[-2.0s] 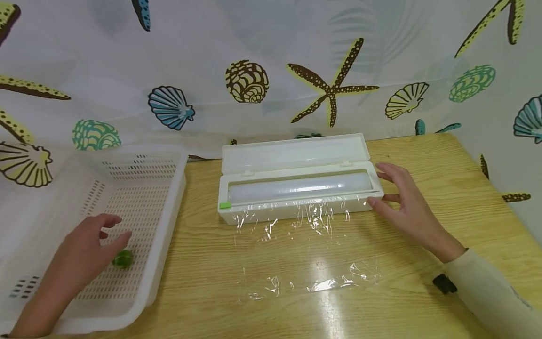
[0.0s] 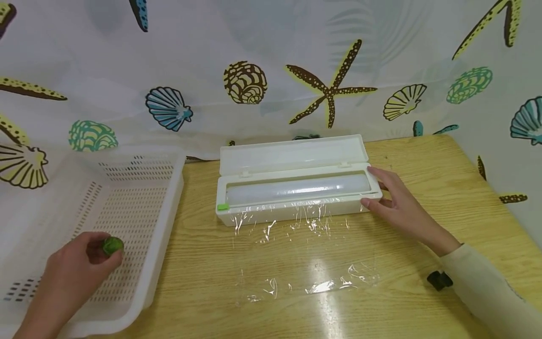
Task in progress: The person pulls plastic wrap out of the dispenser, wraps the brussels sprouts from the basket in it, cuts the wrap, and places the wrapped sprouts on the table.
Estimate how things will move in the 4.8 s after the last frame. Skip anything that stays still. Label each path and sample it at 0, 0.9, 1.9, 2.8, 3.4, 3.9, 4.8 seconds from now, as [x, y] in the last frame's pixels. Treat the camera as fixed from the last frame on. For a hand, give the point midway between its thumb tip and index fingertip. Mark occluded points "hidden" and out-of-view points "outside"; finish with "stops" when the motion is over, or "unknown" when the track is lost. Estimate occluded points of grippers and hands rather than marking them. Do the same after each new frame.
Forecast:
green brussels sprout: [113, 247] [128, 229] [173, 232] [235, 239] [260, 243] [285, 255] [309, 272]
left hand: [116, 238] [132, 221] [174, 228] [228, 233] [250, 236] [271, 248] [294, 263]

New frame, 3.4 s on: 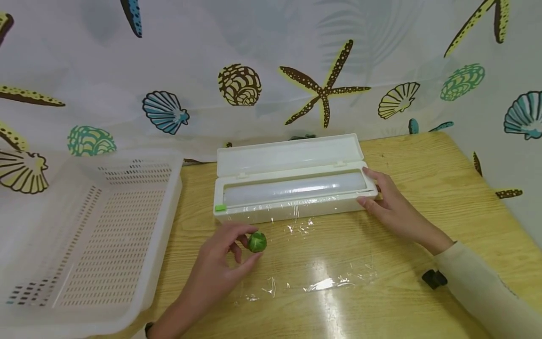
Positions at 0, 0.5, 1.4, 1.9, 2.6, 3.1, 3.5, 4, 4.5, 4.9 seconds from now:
green brussels sprout: [257, 242] [282, 254] [306, 271] [305, 269] [310, 269] stops
left hand: [247, 236] [268, 247] [292, 262] [291, 261] [287, 260] [271, 271] [262, 280] [247, 283] [239, 286] [234, 287]
right hand: [338, 182] [338, 182] [339, 182] [339, 182] [341, 181] [351, 189] [362, 200] [347, 245] [342, 271] [343, 269]

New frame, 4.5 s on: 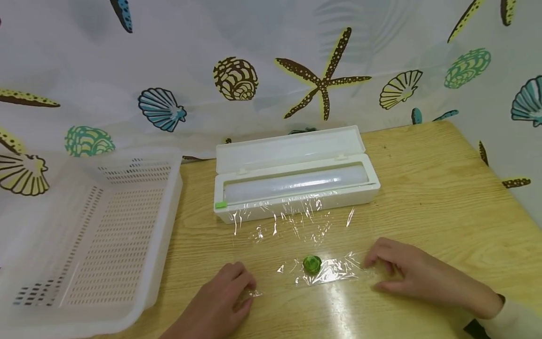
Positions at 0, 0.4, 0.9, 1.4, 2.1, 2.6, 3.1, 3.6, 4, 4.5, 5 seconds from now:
left hand: [241, 282] [235, 284] [233, 283] [233, 282] [230, 275] [230, 269] [232, 266] [230, 266] [231, 267] [259, 263] [279, 257]
right hand: [344, 266] [345, 264] [348, 265] [349, 266] [350, 253] [347, 245] [344, 244] [343, 244] [345, 241] [324, 249] [306, 255]

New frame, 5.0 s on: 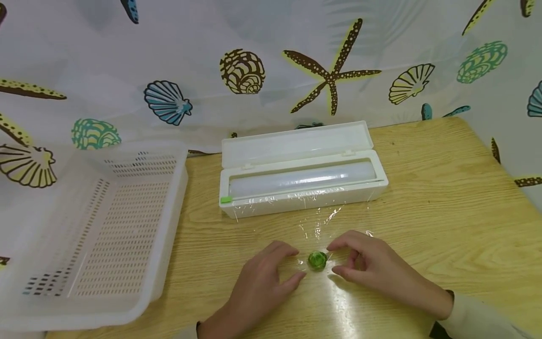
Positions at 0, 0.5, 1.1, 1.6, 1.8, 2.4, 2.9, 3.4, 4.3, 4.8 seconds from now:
green brussels sprout: [317, 261] [317, 260] [318, 259] [316, 254] [315, 251] [314, 246] [314, 241] [312, 238] stops
clear plastic wrap sheet: [308, 237] [308, 237] [308, 236] [308, 234] [308, 232] [308, 228] [308, 226] [308, 224] [304, 227] [273, 242]
left hand: [284, 254] [294, 253] [297, 252] [296, 249] [296, 246] [296, 240] [293, 232] [292, 230] [263, 221] [228, 203]
right hand: [311, 252] [302, 255] [302, 254] [299, 248] [298, 245] [296, 238] [296, 236] [295, 233] [294, 228] [293, 223]

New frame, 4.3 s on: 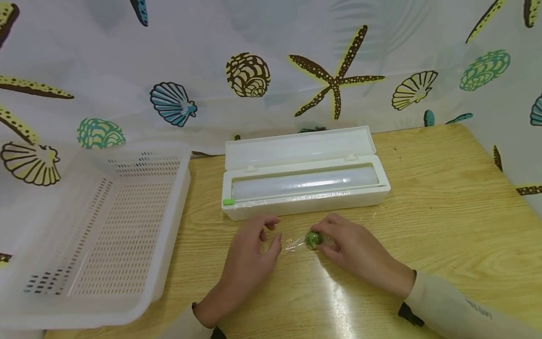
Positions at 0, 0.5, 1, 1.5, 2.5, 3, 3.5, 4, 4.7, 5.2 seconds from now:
clear plastic wrap sheet: [307, 230] [266, 246] stops
left hand: [265, 223] [231, 204] [228, 196] [223, 197] [231, 191] stops
right hand: [296, 231] [296, 225] [287, 223] [269, 220] [246, 203] [237, 199] [226, 201] stops

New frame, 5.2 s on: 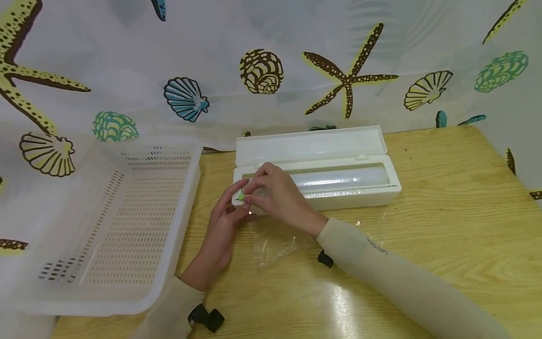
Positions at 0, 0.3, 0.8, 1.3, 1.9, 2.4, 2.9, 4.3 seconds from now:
green slide cutter tab: [240, 197] [243, 197] [247, 197] [258, 196] [265, 195] [273, 194] [287, 192] [301, 191]
right hand: [233, 195] [235, 195] [239, 195] [248, 194] [255, 194] [263, 194] [275, 193] [286, 193]

